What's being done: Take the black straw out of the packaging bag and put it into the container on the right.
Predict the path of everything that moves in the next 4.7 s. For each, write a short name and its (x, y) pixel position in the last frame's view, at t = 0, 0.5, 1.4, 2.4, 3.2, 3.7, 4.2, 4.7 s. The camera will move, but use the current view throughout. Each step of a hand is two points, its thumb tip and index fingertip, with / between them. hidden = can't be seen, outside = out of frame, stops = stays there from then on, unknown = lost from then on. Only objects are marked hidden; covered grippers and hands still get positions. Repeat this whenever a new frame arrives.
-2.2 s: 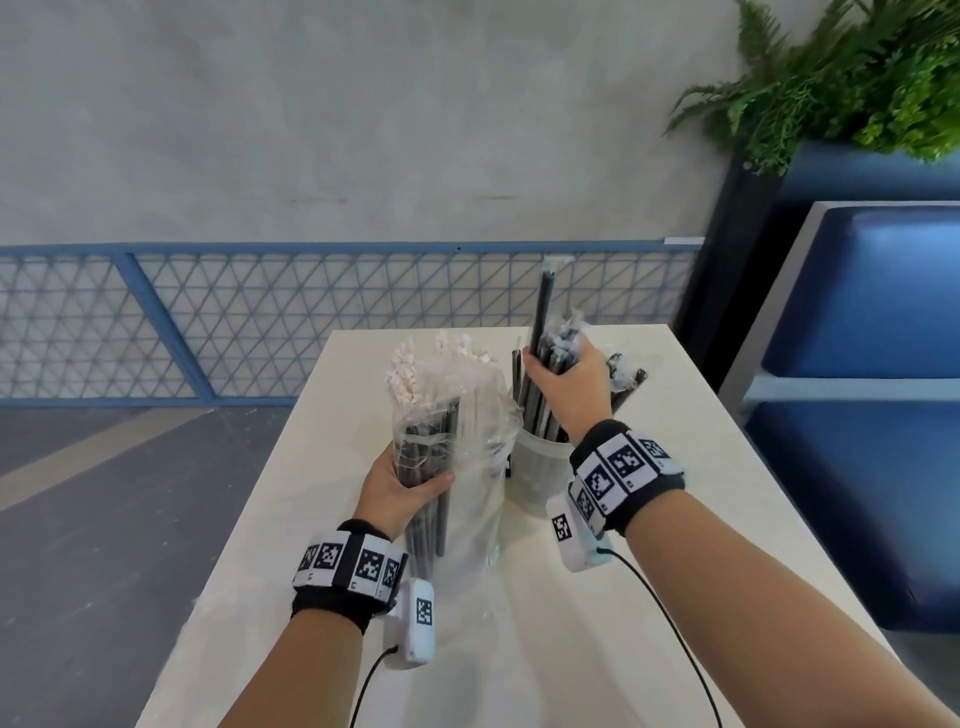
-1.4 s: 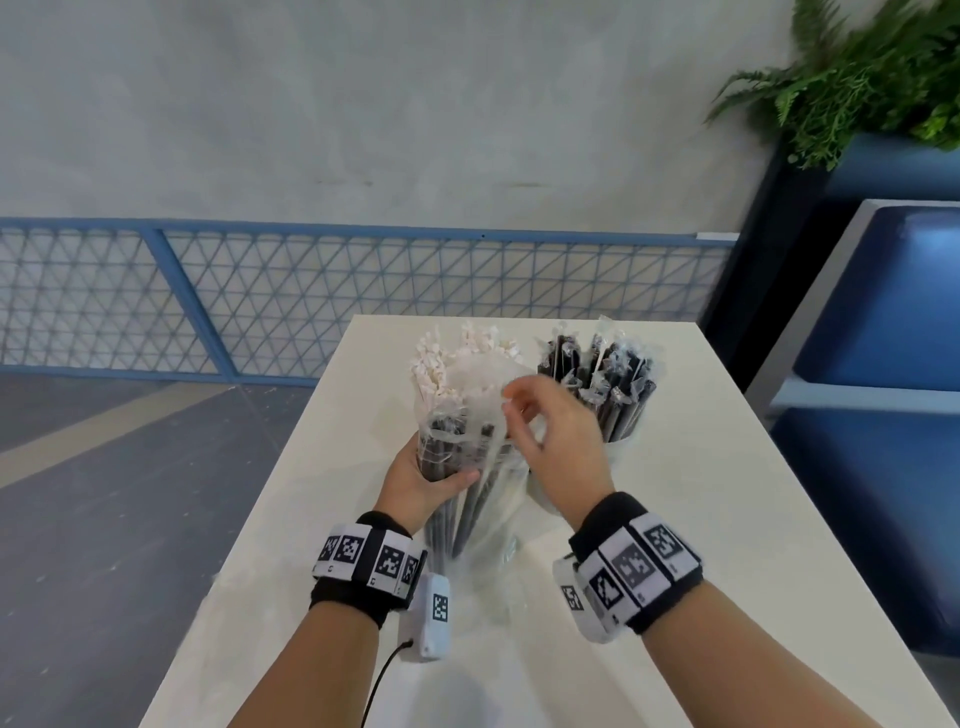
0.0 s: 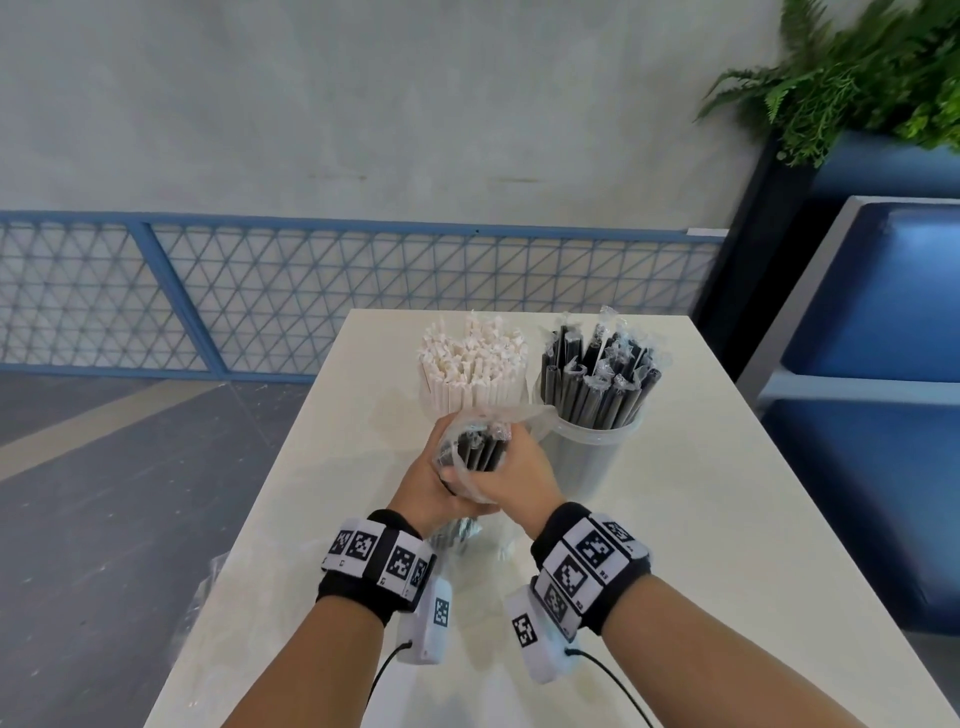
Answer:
clear plastic packaging bag: (477, 503) (471, 503) (493, 489) (503, 470) (510, 438) (446, 429) (381, 486) (377, 535)
bundle of wrapped black straws: (473, 465) (479, 467) (575, 366) (674, 300) (593, 372) hidden hidden hidden
left hand: (501, 511)/(480, 422) (505, 502)/(496, 464) (494, 473)/(487, 447) (480, 468)/(481, 457) (477, 438)/(475, 434) (441, 429)/(426, 420) (372, 488)/(297, 481) (307, 513)/(300, 543)
right hand: (438, 464)/(475, 424) (454, 442)/(462, 423) (580, 318)/(587, 315) (670, 246)/(699, 238) (576, 339)/(633, 287) (559, 412)/(565, 382) (494, 508)/(492, 499) (497, 520)/(500, 518)

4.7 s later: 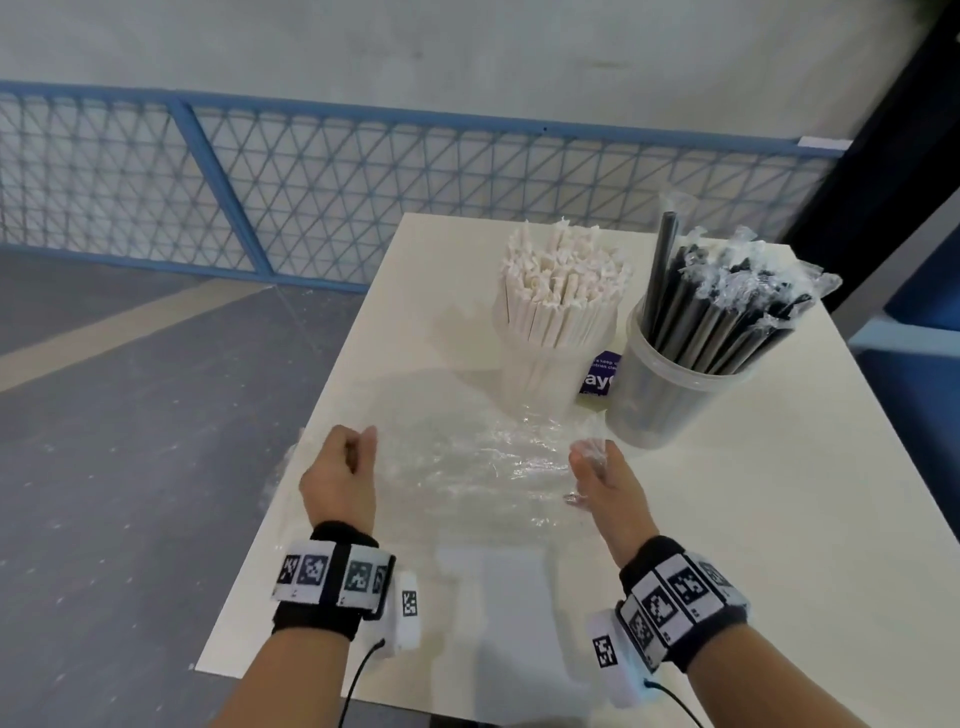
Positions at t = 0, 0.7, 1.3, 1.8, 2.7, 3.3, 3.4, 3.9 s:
clear plastic packaging bag: (465, 465) (470, 463) (486, 464) (636, 475) stops
left hand: (374, 427)/(367, 456) (426, 411)/(424, 391) (493, 508)/(464, 444) (561, 458)/(548, 408) (736, 360)/(703, 264) (751, 318)/(714, 223) (737, 349)/(696, 251) (752, 343)/(738, 212)
right hand: (569, 454)/(571, 451) (492, 532)/(497, 471) (504, 532)/(519, 473) (570, 494)/(571, 448) (687, 337)/(719, 278) (729, 283)/(774, 225) (707, 313)/(762, 243) (747, 287)/(804, 233)

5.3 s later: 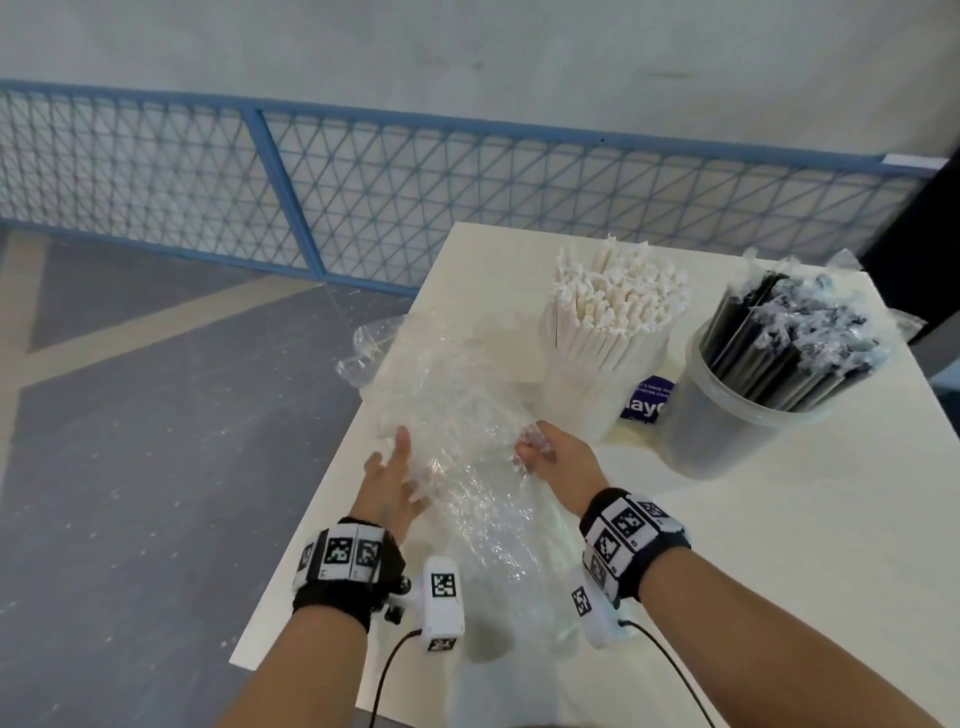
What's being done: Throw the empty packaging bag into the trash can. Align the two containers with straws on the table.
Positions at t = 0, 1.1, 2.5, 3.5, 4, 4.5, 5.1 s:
clear plastic packaging bag: (465, 458) (479, 480) hidden hidden hidden outside hidden
flat clear plastic bag: (427, 413) (477, 421) hidden hidden hidden hidden hidden
left hand: (408, 429)/(392, 445) (460, 493)/(462, 457) unknown
right hand: (516, 450)/(523, 459) (519, 470)/(524, 434) unknown

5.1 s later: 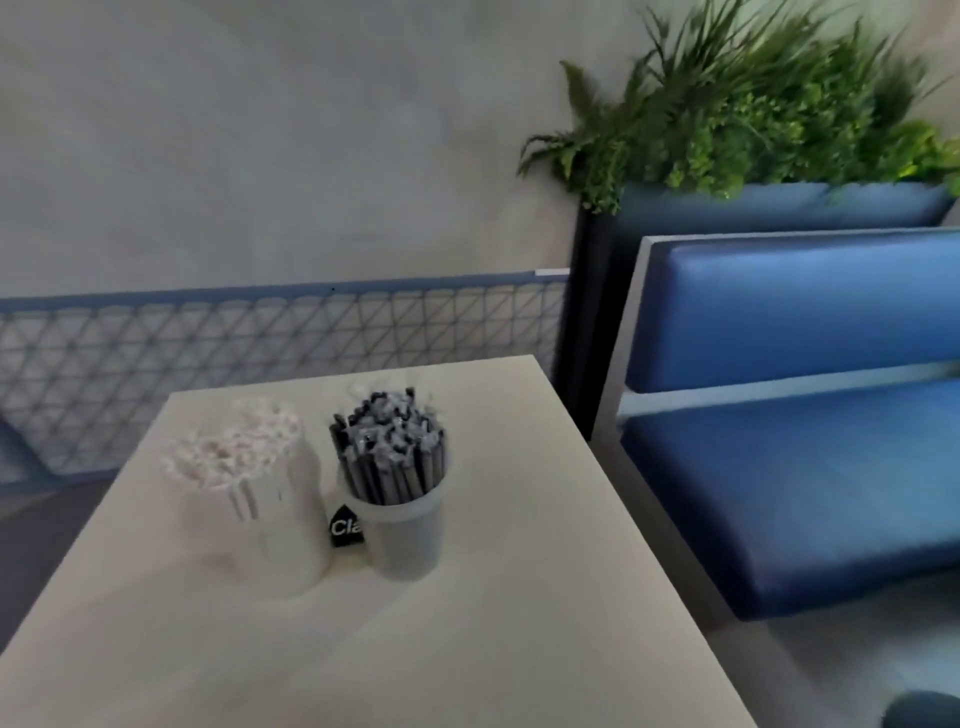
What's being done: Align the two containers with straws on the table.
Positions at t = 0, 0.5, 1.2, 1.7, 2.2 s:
translucent container of black straws: (399, 518) (399, 518) (399, 518) (398, 515) (386, 401)
translucent container of white straws: (267, 518) (267, 518) (267, 518) (268, 510) (291, 387)

